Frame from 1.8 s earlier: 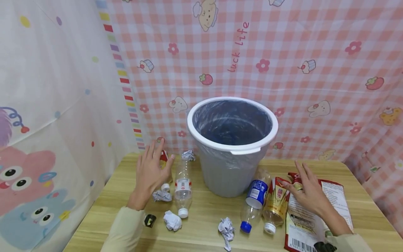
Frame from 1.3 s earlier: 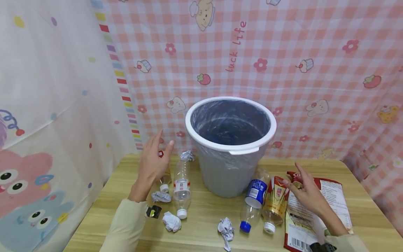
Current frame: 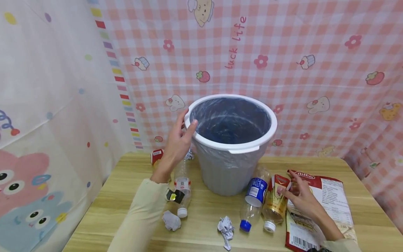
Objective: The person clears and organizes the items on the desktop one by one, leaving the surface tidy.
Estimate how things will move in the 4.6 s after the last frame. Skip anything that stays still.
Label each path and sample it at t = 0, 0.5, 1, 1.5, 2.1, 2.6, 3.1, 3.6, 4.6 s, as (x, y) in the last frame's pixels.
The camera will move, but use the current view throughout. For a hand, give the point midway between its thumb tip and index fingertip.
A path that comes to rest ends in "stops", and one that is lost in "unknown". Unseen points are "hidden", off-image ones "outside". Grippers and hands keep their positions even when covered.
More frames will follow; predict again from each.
plastic bottle with red and gold label: (276, 201) (276, 201) (276, 201) (276, 201) (275, 201) (276, 200) (276, 199) (276, 197) (281, 178)
left hand: (192, 115) (196, 117) (198, 121) stops
right hand: (279, 176) (276, 179) (274, 180) (273, 181) (276, 180) (276, 181) (276, 178) (276, 175) (284, 157)

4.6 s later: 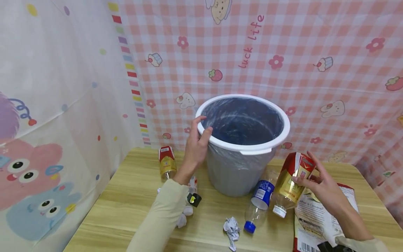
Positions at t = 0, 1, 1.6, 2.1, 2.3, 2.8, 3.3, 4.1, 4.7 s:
plastic bottle with red and gold label: (292, 182) (306, 162) (313, 148) (315, 137) (316, 131) (309, 120) (297, 110) (272, 104) (258, 109)
right hand: (296, 160) (314, 142) (323, 129) (327, 117) (329, 112) (322, 101) (312, 92) (284, 87) (267, 91)

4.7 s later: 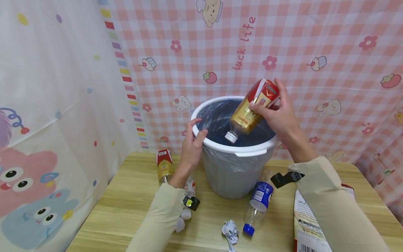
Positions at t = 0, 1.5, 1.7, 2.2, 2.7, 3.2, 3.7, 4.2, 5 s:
plastic bottle with red and gold label: (252, 110) (246, 124) (245, 127) (245, 131) hidden hidden hidden hidden hidden
right hand: (260, 92) (245, 108) (242, 110) (240, 116) (243, 112) (245, 107) (250, 109) (268, 115) (284, 132)

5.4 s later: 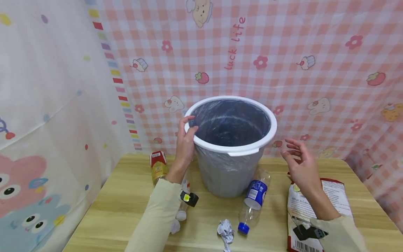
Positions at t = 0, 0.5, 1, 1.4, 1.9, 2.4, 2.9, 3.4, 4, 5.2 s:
right hand: (279, 143) (271, 159) (265, 167) (262, 170) (258, 172) (256, 174) stops

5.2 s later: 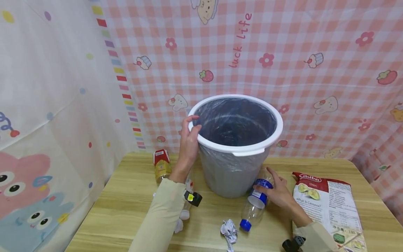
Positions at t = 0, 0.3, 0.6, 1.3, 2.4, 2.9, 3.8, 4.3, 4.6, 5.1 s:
clear plastic bottle with blue label and cap: (258, 197) (260, 196) (262, 194) (272, 186) (286, 170) (292, 164) (297, 150) (297, 141) (296, 133) (287, 123)
right hand: (258, 174) (260, 173) (264, 171) (275, 161) (292, 143) (299, 137) (305, 124) (306, 115) (305, 108) (302, 97)

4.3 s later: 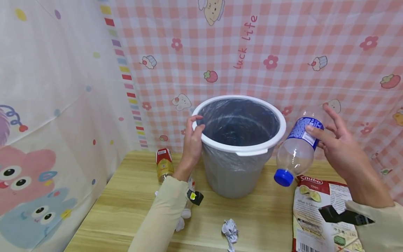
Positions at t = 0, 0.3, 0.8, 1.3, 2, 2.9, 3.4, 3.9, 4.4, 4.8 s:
clear plastic bottle with blue label and cap: (300, 142) (300, 135) (291, 124) (278, 114) (263, 111) (258, 119) (257, 124) (256, 128) (242, 137) (242, 137)
right hand: (310, 117) (309, 110) (306, 99) (294, 90) (277, 88) (259, 96) (252, 103) (249, 106) (250, 106) (252, 105)

